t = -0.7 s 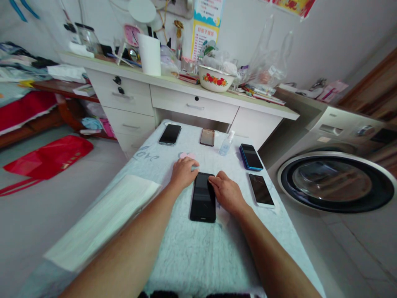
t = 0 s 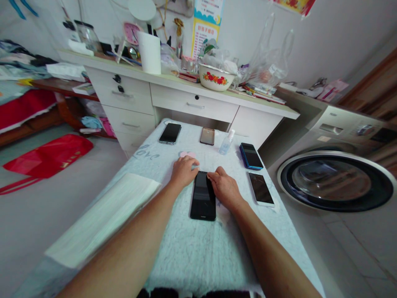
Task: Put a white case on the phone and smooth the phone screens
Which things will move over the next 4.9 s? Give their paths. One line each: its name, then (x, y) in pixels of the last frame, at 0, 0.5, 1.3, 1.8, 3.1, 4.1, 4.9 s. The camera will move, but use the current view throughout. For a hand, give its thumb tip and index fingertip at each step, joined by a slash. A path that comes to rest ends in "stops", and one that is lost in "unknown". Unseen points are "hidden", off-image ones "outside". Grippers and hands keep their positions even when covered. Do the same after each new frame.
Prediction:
right hand: (210, 177)/(207, 177) (205, 184)/(204, 186) (211, 180)/(209, 179) (212, 181)/(210, 182) (211, 177)/(208, 179) (210, 184)/(205, 185) (211, 182)/(208, 182)

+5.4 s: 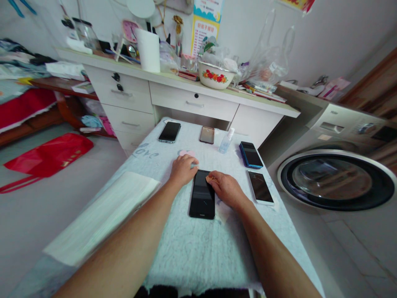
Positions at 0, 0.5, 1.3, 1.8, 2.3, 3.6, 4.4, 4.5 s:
right hand: (210, 180)/(208, 178) (209, 180)/(206, 180) (209, 184)/(205, 185) (213, 179)/(210, 180) (214, 178)/(215, 169) (211, 181)/(208, 182) stops

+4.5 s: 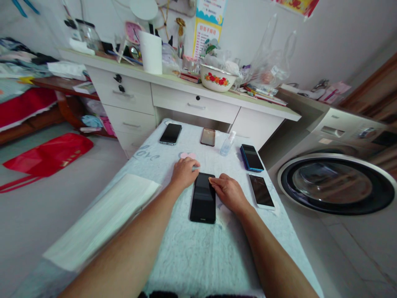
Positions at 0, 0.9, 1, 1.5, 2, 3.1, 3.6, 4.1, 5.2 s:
left hand: (197, 170)/(198, 168) (197, 170)/(198, 167) (197, 170)/(199, 167) (196, 170)/(199, 167) (194, 170)/(198, 167) (189, 166)/(196, 164) stops
right hand: (212, 184)/(209, 183) (214, 177)/(211, 178) (213, 177)/(210, 178) (201, 191)/(197, 191) (210, 179)/(207, 180) (199, 174)/(197, 176) (197, 184)/(193, 186) (199, 176)/(197, 177) (200, 173)/(199, 176)

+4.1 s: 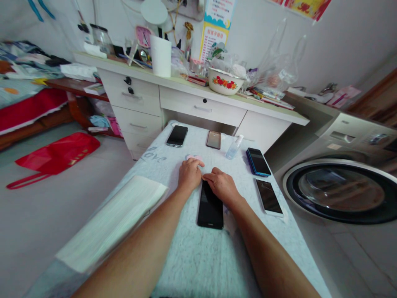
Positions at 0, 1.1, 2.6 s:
left hand: (196, 169)/(203, 167) (197, 170)/(203, 168) (204, 173)/(205, 170)
right hand: (206, 179)/(204, 180) (207, 177)/(206, 179) (224, 183)/(222, 188)

